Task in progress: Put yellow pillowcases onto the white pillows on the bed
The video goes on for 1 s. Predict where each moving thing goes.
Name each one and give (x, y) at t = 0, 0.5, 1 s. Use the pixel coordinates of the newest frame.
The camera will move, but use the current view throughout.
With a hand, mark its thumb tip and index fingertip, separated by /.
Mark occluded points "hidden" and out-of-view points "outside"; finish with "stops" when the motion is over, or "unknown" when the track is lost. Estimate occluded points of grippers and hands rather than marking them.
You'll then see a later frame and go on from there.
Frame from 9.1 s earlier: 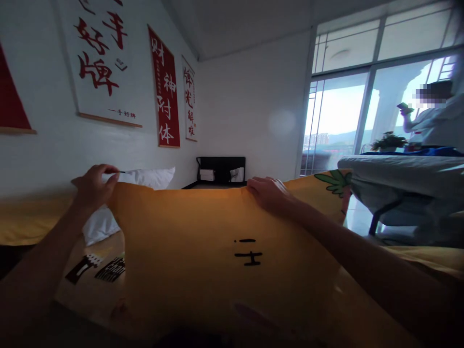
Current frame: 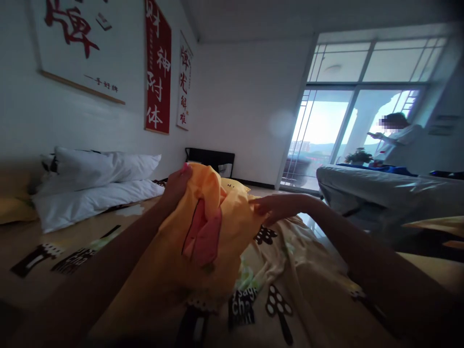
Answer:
yellow rabbit-print pillowcase: (197, 244) (204, 241) (215, 236)
left hand: (194, 164)/(196, 176) (200, 167)/(206, 174) (182, 198)/(176, 200)
right hand: (266, 222)/(245, 204) (227, 243)/(220, 238) (288, 171)/(287, 176)

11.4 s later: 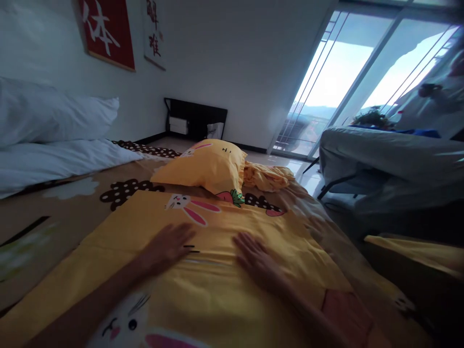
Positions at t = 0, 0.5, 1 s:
yellow rabbit-print pillowcase: (207, 271) (207, 271) (196, 262)
left hand: (188, 250)/(194, 233) (207, 264)/(216, 244) (213, 243)/(215, 232)
right hand: (239, 258)/(236, 239) (227, 297)/(214, 269) (205, 306)/(199, 297)

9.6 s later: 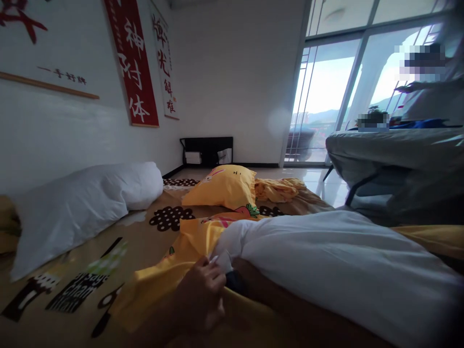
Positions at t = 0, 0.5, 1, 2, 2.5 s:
yellow rabbit-print pillowcase: (174, 276) (180, 271) (172, 276) (194, 275) (193, 277)
white pillow: hidden hidden (326, 293) (322, 270) hidden
left hand: (215, 304)/(218, 299) (232, 304)/(237, 296) (219, 310)/(213, 315) (219, 222)/(224, 220) (218, 229)/(223, 224)

